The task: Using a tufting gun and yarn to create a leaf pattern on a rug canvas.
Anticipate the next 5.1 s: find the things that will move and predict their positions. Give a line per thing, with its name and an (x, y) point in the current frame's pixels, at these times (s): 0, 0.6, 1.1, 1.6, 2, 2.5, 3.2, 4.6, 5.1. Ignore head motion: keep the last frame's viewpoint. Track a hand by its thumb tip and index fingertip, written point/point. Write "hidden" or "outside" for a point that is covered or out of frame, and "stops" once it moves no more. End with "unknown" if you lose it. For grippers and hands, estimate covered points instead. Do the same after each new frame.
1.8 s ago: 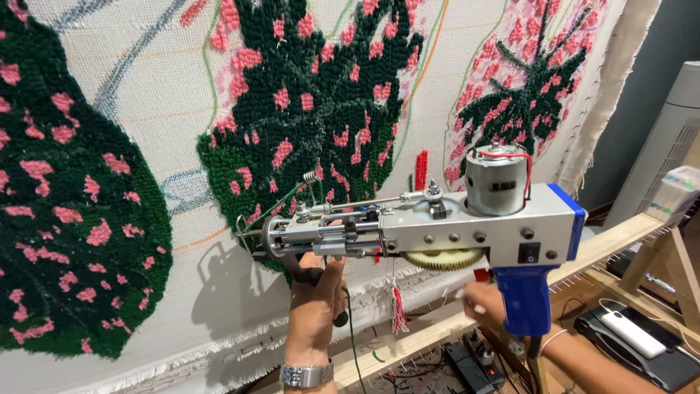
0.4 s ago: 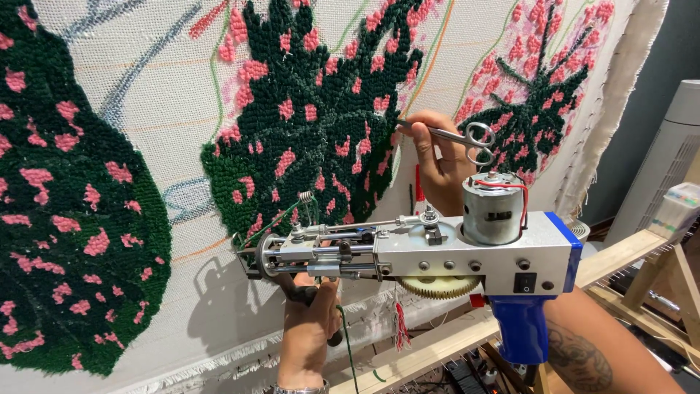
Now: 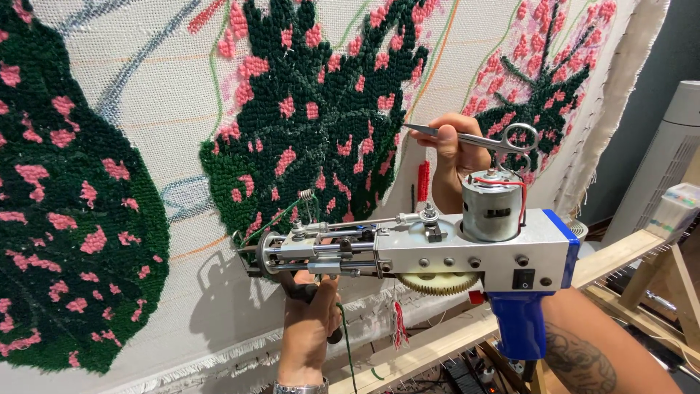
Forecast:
silver and blue tufting gun: (433, 255) (433, 255) (433, 255) (438, 257) (432, 255) (432, 255) (433, 254) (433, 249) (406, 229)
small silver scissors: (479, 140) (483, 139) (469, 133) (477, 139) (482, 140) (466, 133) (470, 134) (463, 127) (480, 99)
left hand: (332, 279)/(327, 285) (331, 278)/(330, 282) (331, 279)/(331, 281) (334, 279)/(330, 286) (332, 278)/(330, 284) (331, 279)/(330, 283) (332, 280)/(329, 287) (335, 302)/(334, 302) (320, 262)/(316, 264)
right hand: (448, 129)/(436, 122) (447, 128)/(435, 121) (431, 125)/(422, 119) (444, 127)/(431, 121) (447, 125)/(437, 120) (431, 124)/(422, 119) (438, 124)/(428, 120) (430, 119)/(421, 117) (464, 90)/(446, 93)

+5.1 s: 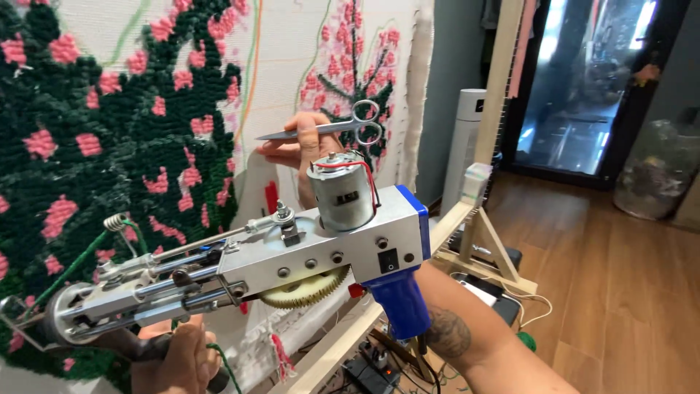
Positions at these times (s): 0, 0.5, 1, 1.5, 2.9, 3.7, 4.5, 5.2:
silver and blue tufting gun: (293, 259) (351, 256) (353, 256) (348, 255) stops
small silver scissors: (330, 128) (361, 149) (348, 156) (343, 157) (334, 157) (334, 156) (334, 156) (345, 155)
left hand: (197, 321)/(195, 323) (243, 307)/(237, 298) (239, 310)/(235, 293) (233, 309)/(234, 297) (240, 310)/(232, 282) (235, 312)/(231, 286) (236, 310)/(235, 295) (233, 311)/(232, 293)
right hand: (313, 121)/(299, 124) (328, 139)/(319, 134) (314, 144)/(306, 142) (298, 147)/(291, 145) (298, 149)/(293, 147) (301, 146)/(294, 147) (299, 147)/(293, 147) (309, 146)/(301, 147)

